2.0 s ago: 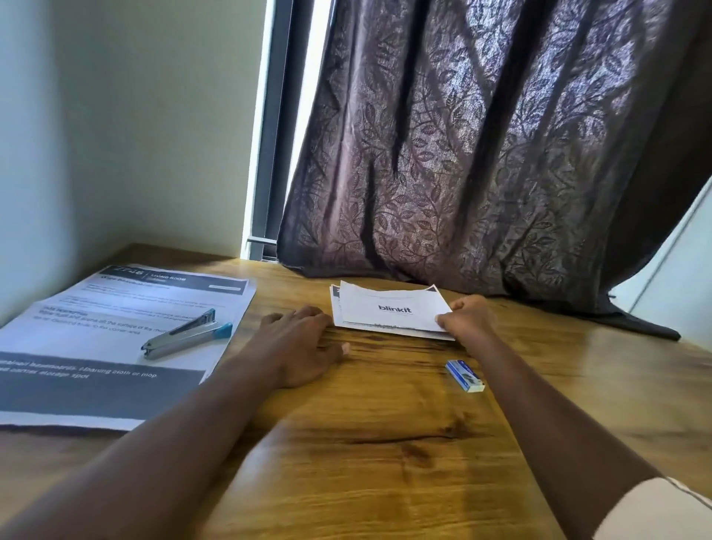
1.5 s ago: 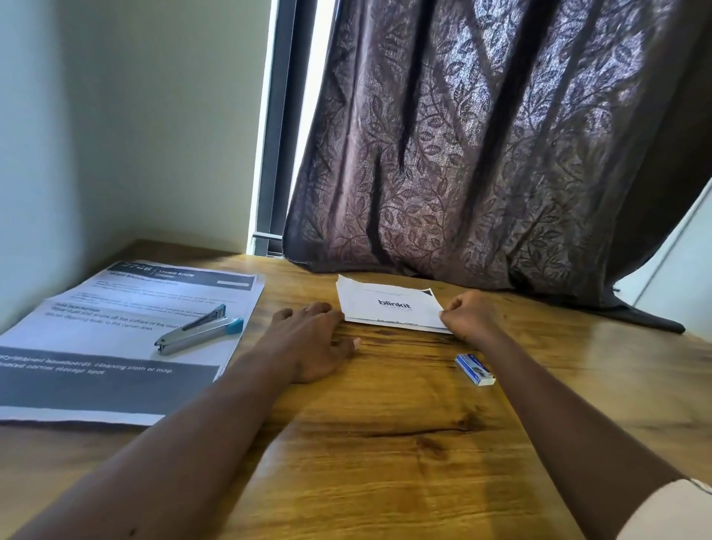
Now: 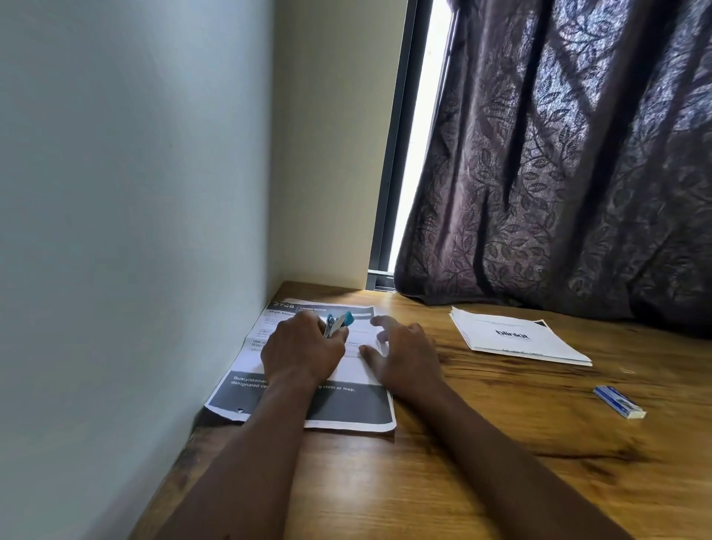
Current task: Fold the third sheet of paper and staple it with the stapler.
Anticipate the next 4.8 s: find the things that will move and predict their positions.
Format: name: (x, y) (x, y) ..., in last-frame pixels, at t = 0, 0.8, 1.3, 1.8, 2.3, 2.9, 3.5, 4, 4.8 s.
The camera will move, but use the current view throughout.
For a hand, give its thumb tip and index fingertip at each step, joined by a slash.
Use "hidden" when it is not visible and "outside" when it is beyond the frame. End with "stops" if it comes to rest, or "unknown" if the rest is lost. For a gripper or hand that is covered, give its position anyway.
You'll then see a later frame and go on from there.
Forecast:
printed sheet numbered 2748: (316, 359) (316, 360) (316, 357) (436, 303) (468, 316) (439, 285) (462, 321) (449, 348) (452, 368)
grey and blue stapler: (333, 326) (334, 323) (333, 319) (352, 325) (346, 351) stops
left hand: (344, 325)/(322, 336) (344, 320)/(324, 340) (342, 315)/(328, 327) (361, 325)/(341, 330) (385, 297)/(366, 276) (397, 274)/(393, 272) (407, 312)/(394, 285) (408, 313)/(409, 278) (415, 322)/(419, 311)
right hand: (359, 342)/(372, 314) (378, 332)/(387, 323) (368, 331)/(373, 341) (512, 307)/(506, 306) (546, 315)/(546, 308) (511, 287)/(509, 295) (492, 313)/(519, 282) (480, 330)/(481, 297) (482, 328)/(480, 319)

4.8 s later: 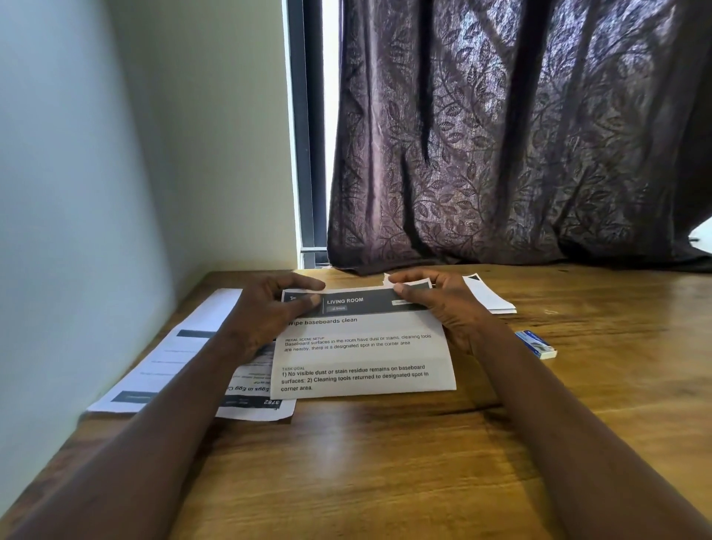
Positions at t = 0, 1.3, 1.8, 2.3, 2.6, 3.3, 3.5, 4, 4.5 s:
printed sheet numbered 2748: (360, 338) (352, 352) (371, 360) (373, 360) (377, 359) (369, 360) (359, 359) (375, 347) (381, 329)
grey and blue stapler: (253, 338) (253, 338) (253, 338) (253, 338) (253, 338) (253, 338) (253, 338) (254, 329) (267, 303)
left hand: (320, 296)/(323, 284) (413, 342)/(405, 313) (395, 392)/(368, 332) (392, 389)/(366, 331) (394, 390)/(364, 332) (399, 389)/(368, 328) (390, 369)/(372, 336) (276, 330)/(244, 315) (276, 308)/(280, 289)
right hand: (391, 292)/(391, 282) (395, 335)/(393, 323) (398, 326)/(391, 323) (380, 334)/(394, 323) (407, 335)/(414, 318) (359, 317)/(370, 321) (355, 315)/(372, 324) (369, 297)/(373, 300) (379, 274)/(385, 276)

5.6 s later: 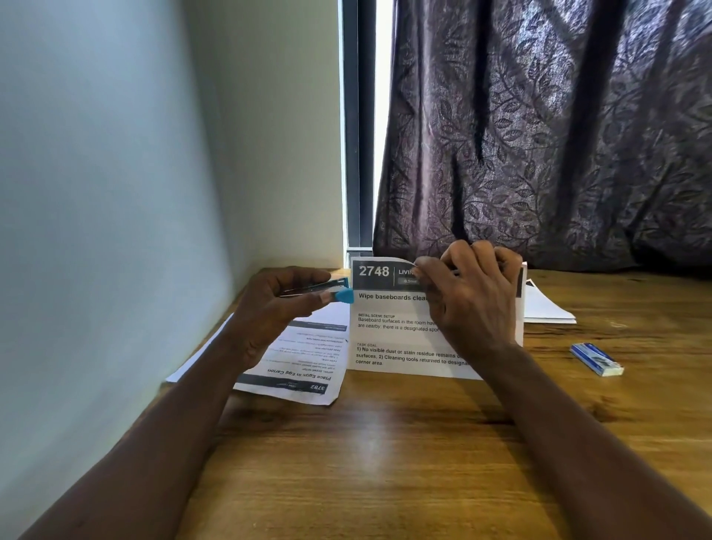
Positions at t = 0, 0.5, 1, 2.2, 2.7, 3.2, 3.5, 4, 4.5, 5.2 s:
printed sheet numbered 2748: (432, 318) (428, 321) (426, 320) (443, 332) (429, 363) (428, 370) (431, 402) (431, 402) (443, 358) (489, 271)
grey and blue stapler: (317, 291) (323, 299) (325, 293) (331, 298) (341, 307) (341, 307) (332, 294) (321, 330) (317, 333) (311, 337)
left hand: (333, 293)/(331, 281) (333, 302)/(334, 287) (335, 295)/(335, 282) (346, 303)/(351, 281) (355, 312)/(359, 291) (353, 316)/(354, 294) (343, 296)/(336, 274) (336, 332)/(321, 301) (378, 337)/(373, 345) (449, 269)/(446, 269)
right hand: (426, 264)/(429, 260) (419, 265)/(423, 263) (415, 264)/(419, 265) (358, 299)/(371, 275) (356, 326)/(361, 295) (366, 309)/(366, 292) (389, 307)/(371, 289) (368, 332)/(391, 345) (424, 259)/(443, 286) (572, 300)/(572, 301)

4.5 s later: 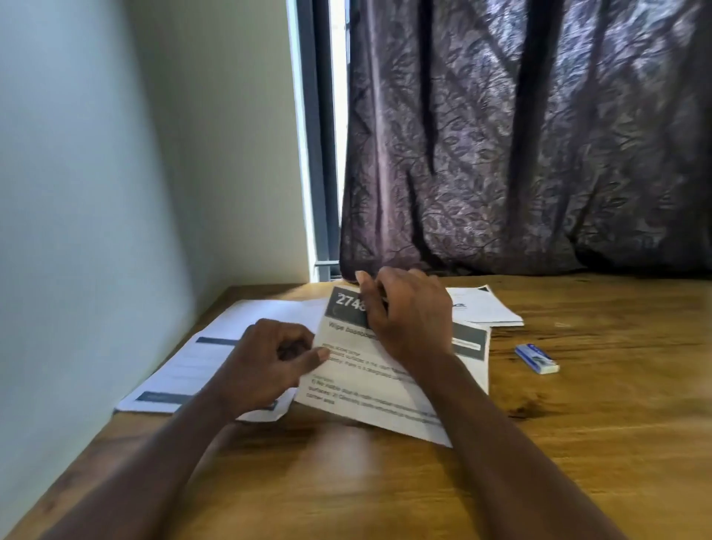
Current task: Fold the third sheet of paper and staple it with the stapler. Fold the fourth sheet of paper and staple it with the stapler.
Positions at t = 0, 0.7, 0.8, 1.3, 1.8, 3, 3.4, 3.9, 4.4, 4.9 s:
printed sheet numbered 2748: (394, 365) (450, 277) (447, 286) (446, 301) (450, 302) (455, 305) stops
printed egg carton instruction sheet: (231, 350) (231, 350) (231, 350) (231, 350) (231, 350) (231, 350) (279, 341) (299, 337) (359, 242) (336, 299)
grey and blue stapler: (275, 348) (269, 353) (269, 353) (269, 353) (269, 353) (271, 339) (252, 311) (227, 320) (263, 344) (274, 347)
left hand: (326, 349)/(323, 357) (404, 278)/(402, 278) (405, 285)/(403, 280) (408, 297)/(397, 295) (432, 319)/(412, 308) (279, 336)/(266, 340) (258, 308)/(246, 315) (238, 318)/(222, 329) (277, 338)/(261, 326) (293, 313)/(295, 295)
right hand: (367, 272)/(386, 297) (515, 302)/(517, 303) (518, 301)/(520, 292) (505, 304)/(504, 300) (500, 318)/(500, 312) (297, 333)/(312, 307) (292, 348)/(319, 325) (339, 324)/(344, 327) (385, 291)/(397, 282) (355, 292)/(353, 293)

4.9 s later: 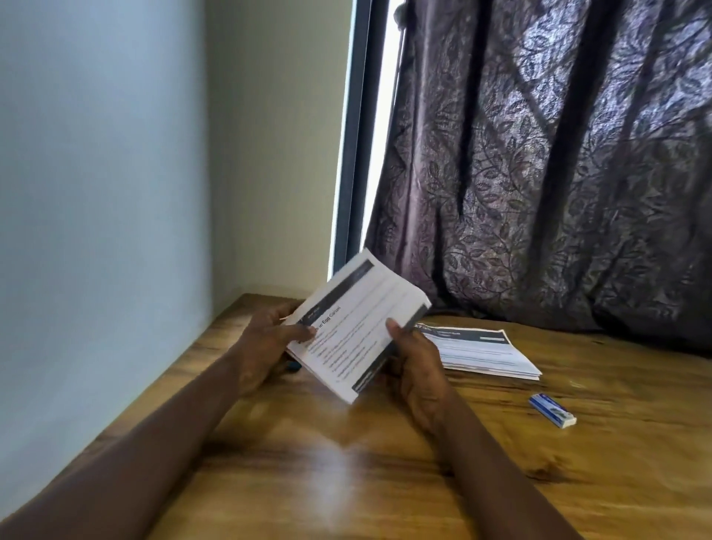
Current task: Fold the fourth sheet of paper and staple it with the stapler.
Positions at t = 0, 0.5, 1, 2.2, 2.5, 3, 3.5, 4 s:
printed egg carton instruction sheet: (358, 325) (363, 398) (374, 391) (386, 413) (395, 418) (402, 412) stops
grey and blue stapler: (291, 365) hidden hidden hidden hidden hidden (274, 359) (301, 357)
left hand: (316, 334)/(320, 315) (315, 365)/(337, 345) (307, 331)/(318, 328) (313, 362)/(331, 358) (320, 363)/(334, 357) (309, 358)/(299, 342) (284, 365)/(278, 338) (310, 362)/(319, 347)
right hand: (384, 323)/(378, 323) (400, 331)/(394, 330) (406, 333)/(406, 334) (352, 368)/(349, 363) (335, 371)/(337, 359) (345, 362)/(348, 363) (347, 361)/(349, 358) (350, 355)/(352, 349)

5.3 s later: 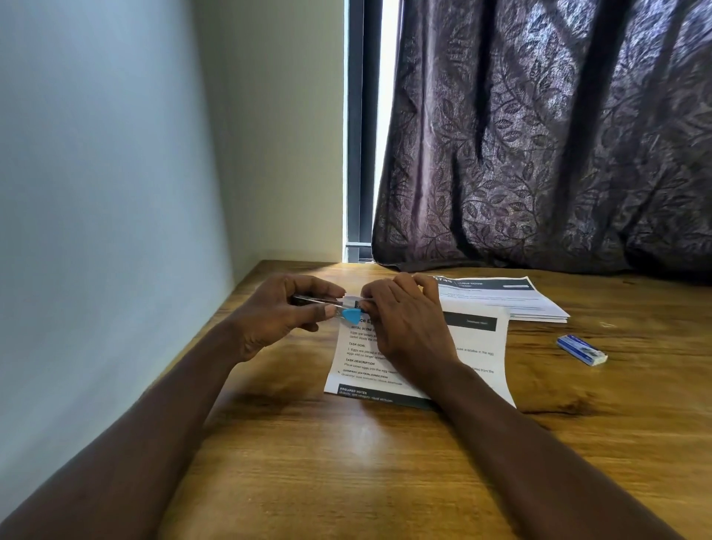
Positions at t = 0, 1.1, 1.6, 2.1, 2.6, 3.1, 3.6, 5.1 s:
printed egg carton instruction sheet: (423, 350) (408, 366) (415, 361) (424, 349) (466, 272) (499, 276) (496, 290) (504, 292)
grey and blue stapler: (329, 307) (328, 320) (317, 307) (314, 321) (311, 334) (311, 334) (311, 334) (338, 323)
left hand: (335, 310)/(342, 299) (336, 327)/(346, 307) (326, 314)/(321, 284) (363, 321)/(356, 320) (400, 269)/(404, 274) (443, 283)/(434, 275) (442, 286)/(438, 282) (353, 330)/(339, 325)
right hand: (365, 315)/(366, 300) (344, 338)/(346, 286) (374, 313)/(366, 285) (388, 297)/(382, 266) (527, 276)/(544, 258) (555, 281)/(558, 271) (548, 292)/(551, 285) (564, 343)/(590, 323)

